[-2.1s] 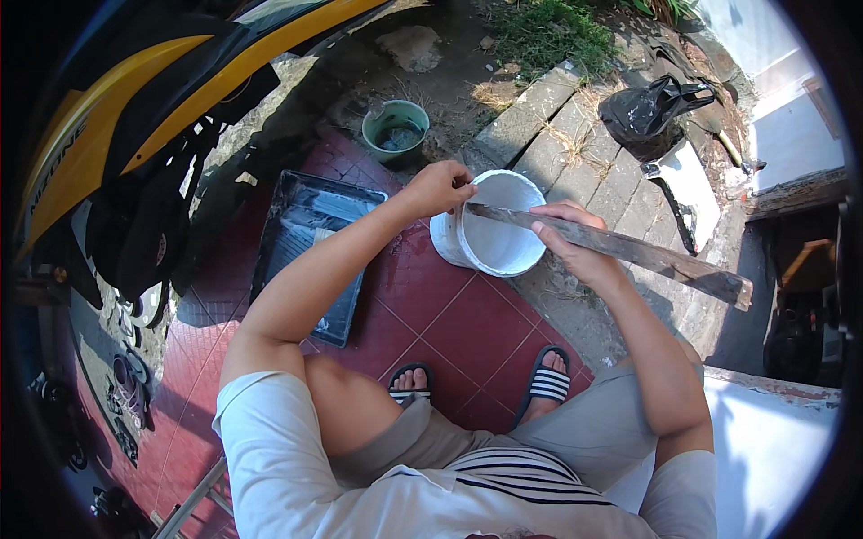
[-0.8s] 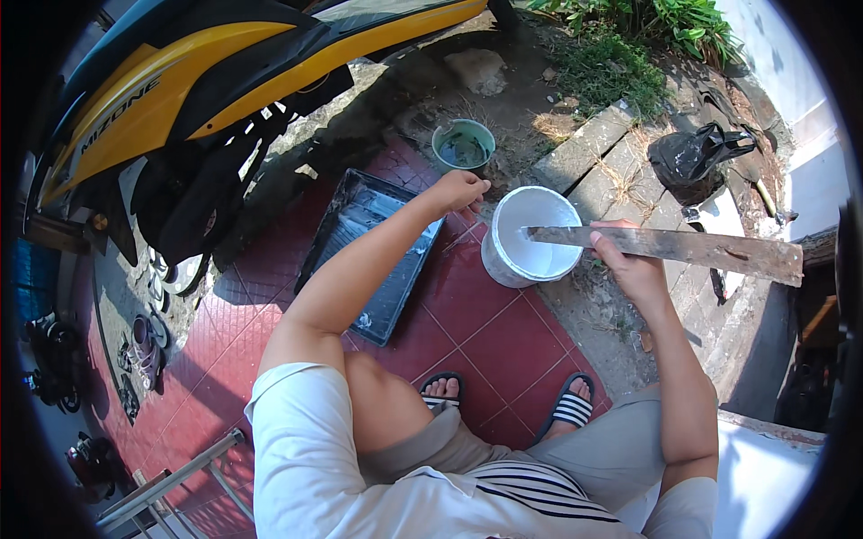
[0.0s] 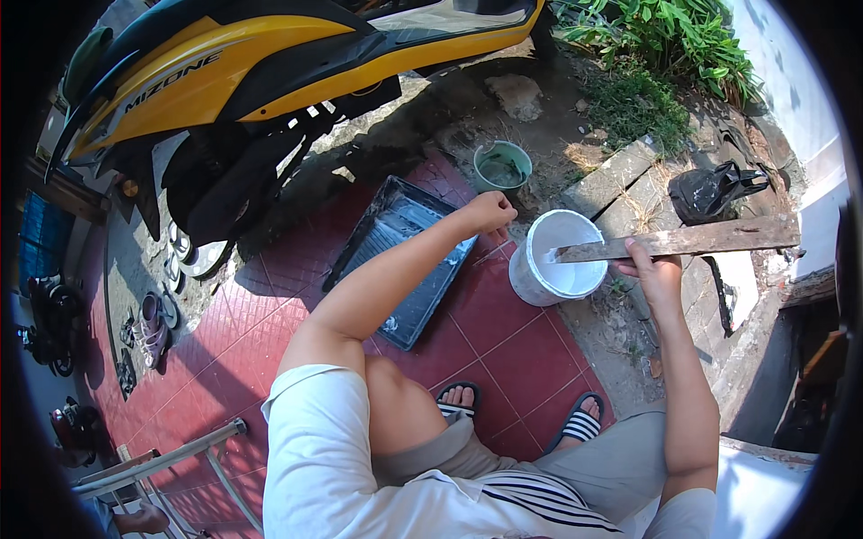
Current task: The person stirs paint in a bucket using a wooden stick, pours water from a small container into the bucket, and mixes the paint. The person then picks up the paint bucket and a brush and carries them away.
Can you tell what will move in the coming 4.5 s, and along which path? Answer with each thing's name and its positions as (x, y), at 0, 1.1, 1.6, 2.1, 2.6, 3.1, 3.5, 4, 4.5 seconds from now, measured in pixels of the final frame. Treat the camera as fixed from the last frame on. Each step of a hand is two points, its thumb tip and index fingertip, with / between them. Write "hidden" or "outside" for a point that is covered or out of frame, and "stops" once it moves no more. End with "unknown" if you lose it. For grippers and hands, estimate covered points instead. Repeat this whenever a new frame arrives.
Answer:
wooden stirring stick: (674, 241) (698, 261) (765, 274) (782, 306) (772, 385) (750, 407) (750, 413) (737, 420) (743, 417)
left hand: (514, 213)/(508, 215) (508, 199)/(500, 207) (501, 197)/(490, 208) (515, 197)/(505, 207) (496, 193)/(489, 203) (490, 196)/(482, 204) (491, 197)/(482, 206) (506, 190)/(496, 200) (424, 210)/(413, 218)
right hand: (627, 242)/(626, 242) (612, 253)/(613, 252) (730, 236)/(716, 235) (793, 301)/(783, 298) (765, 370)/(755, 378) (745, 391)/(737, 399) (749, 400)/(742, 408) (748, 405)/(736, 415) (732, 398)/(718, 419)

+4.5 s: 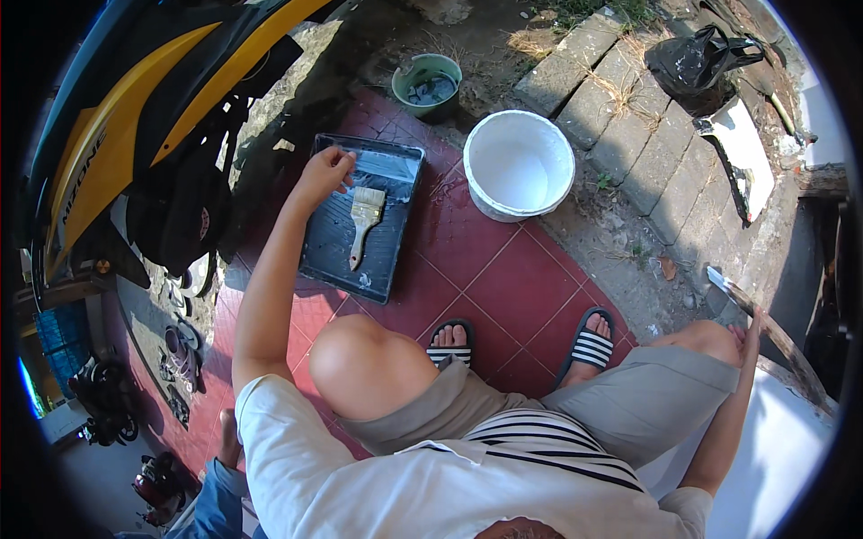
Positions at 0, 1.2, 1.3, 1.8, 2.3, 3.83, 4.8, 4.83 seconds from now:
wooden stirring stick: (771, 330) (794, 337) (794, 337) (794, 337) hidden hidden hidden hidden
white paint bucket: (518, 166) (518, 166) (518, 166) (513, 166) (531, 167) (94, 264) (107, 341) (105, 344)
paintbrush: (363, 224) (529, 120) (556, 115) (642, 97) (651, 86) outside outside outside
left hand: (357, 158)/(351, 168) (551, 119)/(559, 146) (582, 116)/(588, 141) (476, 164)/(462, 170) (495, 174)/(481, 168) (123, 421)/(134, 398) (130, 380)/(140, 380) (127, 376)/(136, 376)
right hand: (759, 307)/(746, 327) (562, 193)/(570, 123) (586, 158)/(592, 102) (692, 118)/(670, 106) (710, 105)/(687, 98) unknown

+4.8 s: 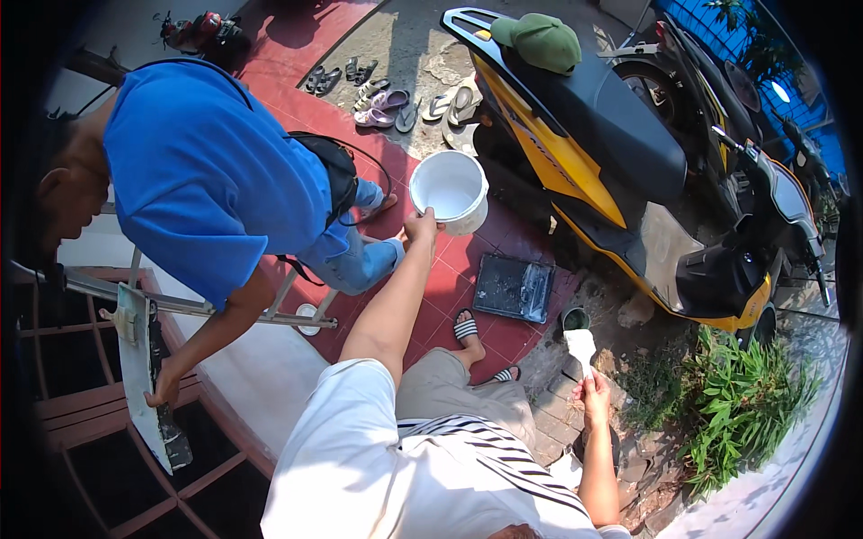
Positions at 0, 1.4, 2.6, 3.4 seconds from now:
white paint bucket: (449, 191) (373, 158) (317, 91) (297, 73)
paintbrush: (584, 353) (472, 55) outside outside
left hand: (429, 207)/(429, 210) (364, 181)/(366, 185) (309, 114)/(309, 117) (297, 90)/(299, 93)
right hand: (588, 375)/(585, 367) (503, 55)/(497, 62) outside outside

